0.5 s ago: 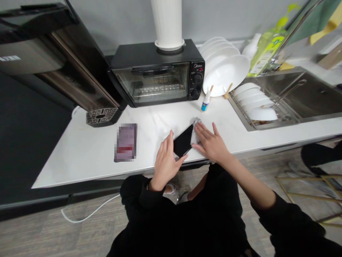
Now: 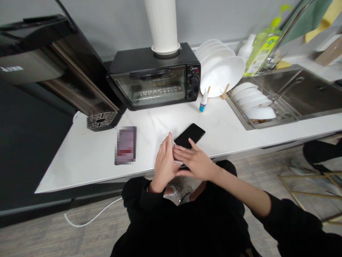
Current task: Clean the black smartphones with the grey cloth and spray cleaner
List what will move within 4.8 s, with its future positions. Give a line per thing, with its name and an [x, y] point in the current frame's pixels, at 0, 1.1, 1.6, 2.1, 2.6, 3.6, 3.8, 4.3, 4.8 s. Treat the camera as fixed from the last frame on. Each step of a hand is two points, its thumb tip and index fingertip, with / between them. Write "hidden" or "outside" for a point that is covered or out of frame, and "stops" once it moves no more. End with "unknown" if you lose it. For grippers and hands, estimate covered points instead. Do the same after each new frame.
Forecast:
grey cloth: [177, 153] [193, 128] [175, 152] [194, 134] [188, 136] [189, 130] [176, 149] [197, 136] [189, 134]
right hand: [178, 169]/[173, 147] [184, 150]/[185, 131] [179, 173]/[173, 147] [188, 157]/[187, 133] [185, 155]/[182, 137] [177, 158]/[181, 134] [176, 173]/[173, 145] [188, 159]/[189, 134] [181, 160]/[182, 134]

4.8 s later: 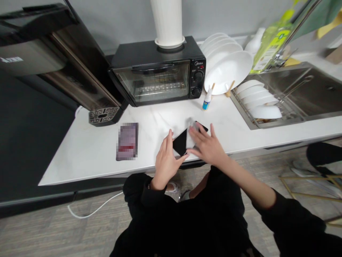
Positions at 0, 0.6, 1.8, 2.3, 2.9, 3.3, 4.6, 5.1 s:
grey cloth: [191, 133] [183, 146] [182, 144] [202, 125] [191, 130] [182, 148] [188, 127] [199, 119]
left hand: [185, 153]/[171, 129] [181, 152]/[171, 129] [184, 152]/[172, 129] [186, 153]/[173, 129] [185, 153]/[171, 129] [182, 152]/[171, 129] [181, 144]/[181, 144] [183, 144]/[181, 144]
right hand: [183, 158]/[185, 132] [184, 166]/[181, 139] [185, 162]/[180, 137] [193, 151]/[193, 128] [182, 157]/[183, 133] [186, 169]/[181, 141] [192, 142]/[185, 127] [197, 136]/[192, 121]

